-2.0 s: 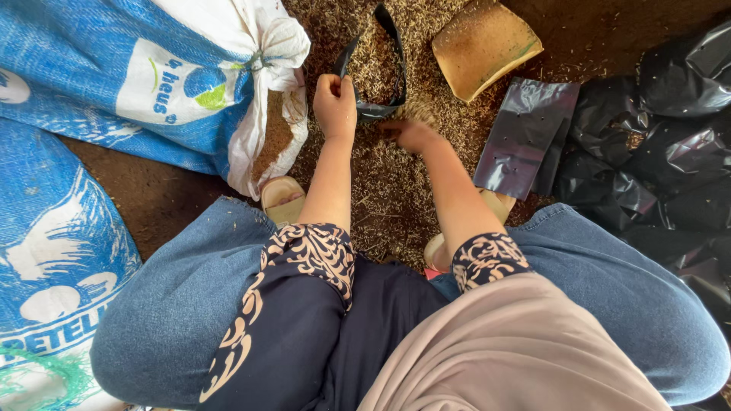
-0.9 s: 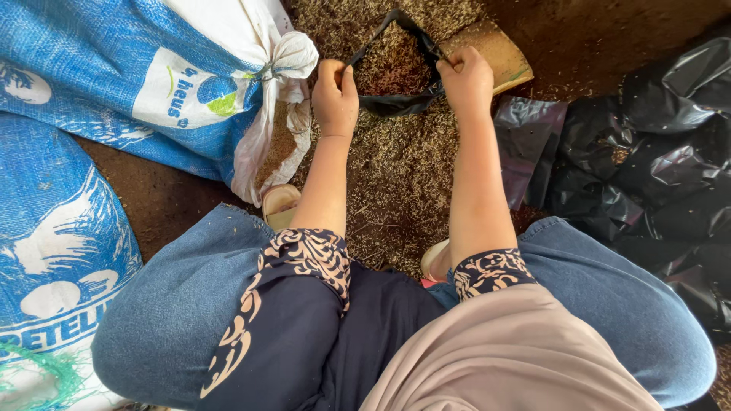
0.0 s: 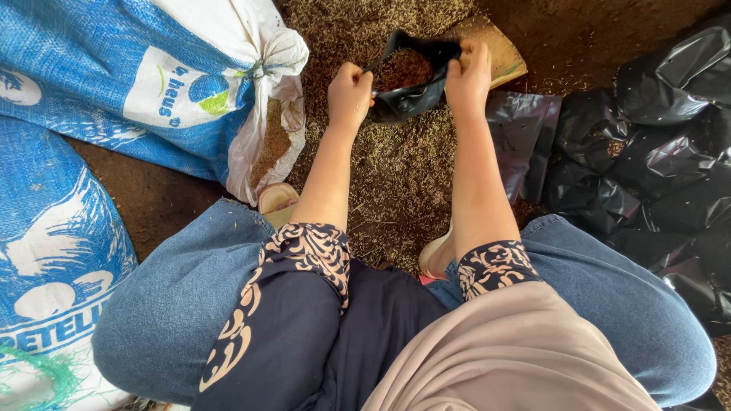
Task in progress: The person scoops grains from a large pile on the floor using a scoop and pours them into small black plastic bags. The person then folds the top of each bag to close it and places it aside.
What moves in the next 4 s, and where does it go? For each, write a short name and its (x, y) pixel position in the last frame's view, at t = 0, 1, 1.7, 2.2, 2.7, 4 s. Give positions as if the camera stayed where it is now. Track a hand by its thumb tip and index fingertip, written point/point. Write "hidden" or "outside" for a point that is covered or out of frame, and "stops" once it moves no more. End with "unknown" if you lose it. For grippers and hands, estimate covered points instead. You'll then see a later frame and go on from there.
small open black plastic bag: (411, 75) (407, 81) (382, 78) (394, 75) (395, 85) (388, 75)
left hand: (369, 75)/(364, 82) (367, 93)/(367, 86) (357, 116)/(349, 100) (359, 116)/(356, 114) (352, 92)/(345, 99) (365, 44)/(358, 52)
right hand: (448, 63)/(457, 53) (421, 75)/(427, 70) (386, 139)/(400, 134) (402, 125)/(406, 122) (414, 140)/(416, 142) (424, 96)/(427, 99)

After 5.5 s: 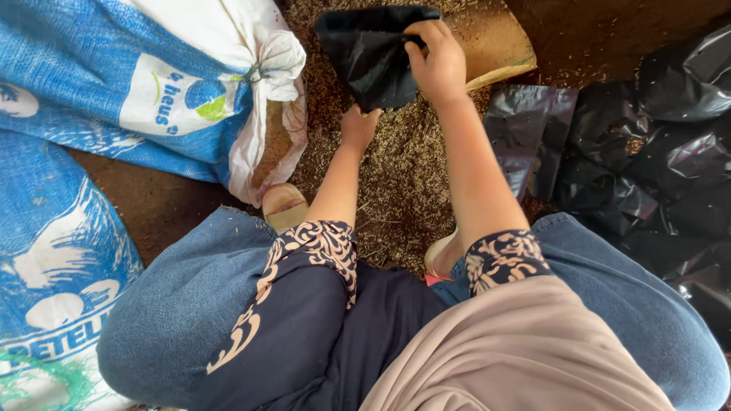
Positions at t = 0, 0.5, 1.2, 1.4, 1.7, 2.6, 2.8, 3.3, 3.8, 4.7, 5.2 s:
small open black plastic bag: (375, 53) (387, 57) (384, 89) (387, 91) (394, 85) (409, 98) (421, 87) (423, 93) (427, 89) (414, 99) (397, 91)
left hand: (381, 112)/(359, 106) (377, 105)/(366, 110) (339, 91)/(339, 106) (344, 80)/(344, 108) (382, 113)/(374, 114) (384, 90)/(373, 96) (408, 97)/(402, 104) (425, 111)/(420, 113) (394, 78)/(386, 90) (391, 127)/(374, 134) (377, 43)/(373, 53)
right hand: (415, 47)/(416, 36) (405, 109)/(417, 94) (450, 76)/(439, 79) (452, 55)/(442, 60) (428, 65)/(437, 72) (417, 88)/(421, 85) (411, 111)/(412, 109) (416, 116)/(416, 115) (412, 102)/(407, 103) (436, 74)/(432, 35) (426, 118)/(434, 129)

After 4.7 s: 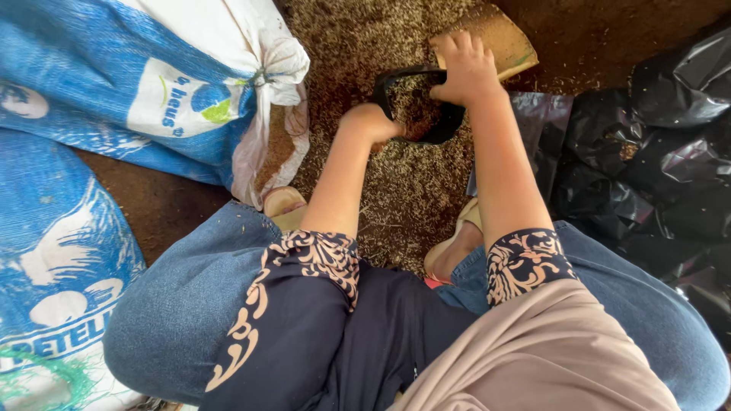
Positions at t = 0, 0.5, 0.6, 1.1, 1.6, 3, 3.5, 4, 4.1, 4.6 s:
small open black plastic bag: (419, 105) (403, 97) (406, 101) (402, 104) (409, 103) (417, 93) (420, 97) (408, 100) (393, 92) (364, 90)
left hand: (397, 132)/(379, 139) (383, 51)/(380, 61) (392, 53)/(389, 66) (375, 114)/(366, 116) (371, 108)/(367, 110) (385, 101)/(381, 108) (386, 101)/(373, 105) (369, 84)/(364, 90) (350, 74)/(343, 80) (384, 46)/(379, 40)
right hand: (441, 82)/(438, 44) (431, 124)/(438, 135) (421, 137)/(427, 150) (432, 75)/(439, 65) (405, 100)/(400, 98) (416, 117)/(405, 115) (410, 124)/(403, 121) (449, 80)/(456, 69) (439, 79)/(443, 72) (516, 50)/(528, 59)

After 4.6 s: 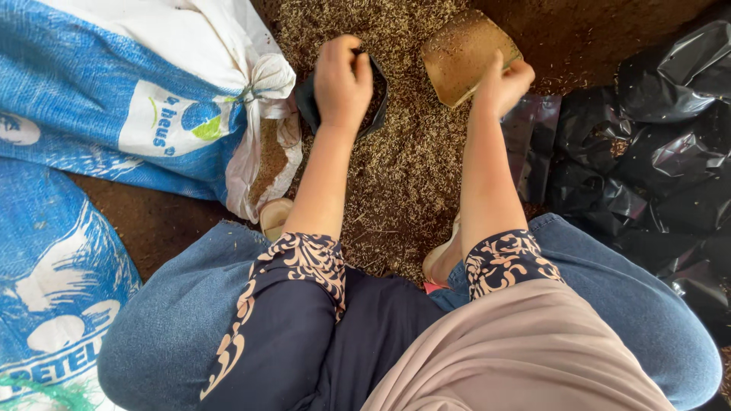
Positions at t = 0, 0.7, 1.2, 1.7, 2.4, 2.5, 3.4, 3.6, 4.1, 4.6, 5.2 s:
small open black plastic bag: (345, 99) (359, 91) (359, 91) (359, 91) (345, 108) (344, 106) (357, 113) (353, 113) (350, 120) (350, 110) (350, 111)
tan plastic scoop: (468, 57) (517, 59) (508, 65) (502, 63) (471, 80) (470, 76) (395, 97) (373, 101) (430, 78) (488, 114) (479, 69)
left hand: (362, 56)/(356, 49) (429, 41)/(392, 24) (412, 5)/outside (482, 53)/(454, 35) (355, 99)/(354, 91) (342, 121)/(332, 116) (355, 144)/(349, 141) (347, 148)/(343, 144) (346, 145)/(333, 141) (392, 143)/(393, 133) (434, 150)/(420, 128)
right hand: (493, 52)/(506, 61) (534, 75)/(567, 25) (537, 30)/(559, 36) (514, 54)/(523, 68) (479, 88)/(469, 88) (480, 84)/(471, 86) (381, 91)/(429, 87) (357, 92)/(419, 73) (440, 58)/(476, 54) (495, 108)/(533, 98) (473, 80)/(521, 51)

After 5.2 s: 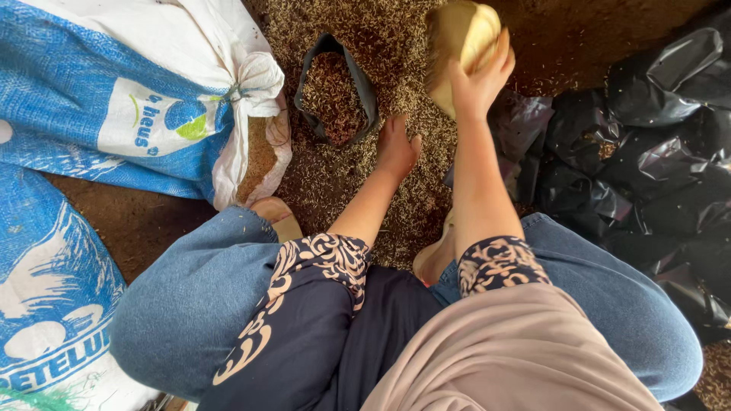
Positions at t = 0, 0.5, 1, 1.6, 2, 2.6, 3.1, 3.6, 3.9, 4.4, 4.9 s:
small open black plastic bag: (335, 91) (335, 91) (335, 91) (335, 91) (335, 91) (340, 96) (345, 94) (368, 87) (374, 86) (390, 93) (383, 94)
tan plastic scoop: (463, 55) (424, 56) (488, 94) (445, 99) (465, 63) (387, 60) (471, 96) stops
left hand: (418, 137)/(405, 115) (413, 154)/(387, 124) (421, 152)/(387, 119) (442, 130)/(427, 102) (366, 82)/(369, 88) (315, 109)/(303, 100) (314, 102)/(312, 106) (331, 85)/(326, 92) (338, 92)/(324, 97) (356, 96)/(349, 106) (352, 98)/(335, 111)
right hand: (457, 66)/(505, 37) (438, 77)/(433, 23) (498, 96)/(532, 65) (464, 104)/(469, 83) (482, 67)/(488, 44) (394, 76)/(436, 33) (462, 81)/(488, 73) (412, 75)/(418, 77) (415, 81)/(428, 84) (426, 92)/(439, 87) (406, 79)/(411, 76)

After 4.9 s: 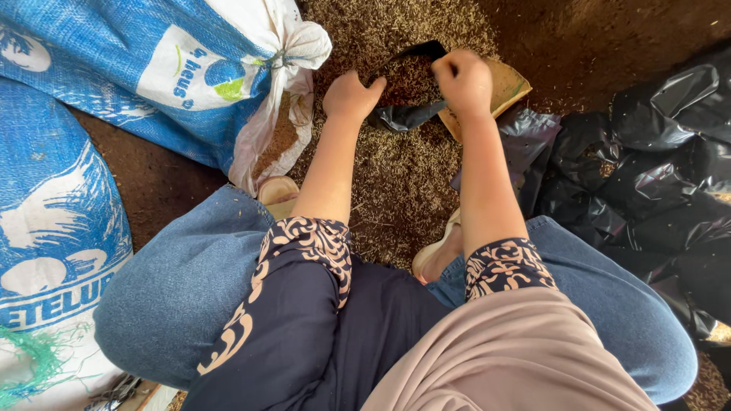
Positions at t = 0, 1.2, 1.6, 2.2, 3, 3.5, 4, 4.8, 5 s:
small open black plastic bag: (408, 87) (405, 82) (412, 87) (393, 100) stops
stack of flat black plastic bags: (521, 155) (521, 155) (521, 155) (510, 149) (496, 88) (211, 101) (75, 85) (48, 79) (37, 78)
left hand: (380, 85)/(360, 96) (381, 109)/(374, 117) (386, 75)/(371, 82) (427, 62)/(427, 51) (445, 62)/(437, 42) (176, 67)/(160, 53) (22, 43)/outside (58, 38)/outside unknown
right hand: (437, 72)/(441, 70) (398, 107)/(388, 95) (484, 77)/(470, 68) (518, 140)/(542, 149) (524, 58)/(533, 30) (271, 61)/(265, 23) (283, 62)/(273, 46) (306, 49)/(297, 32) (383, 27)/(378, 18)

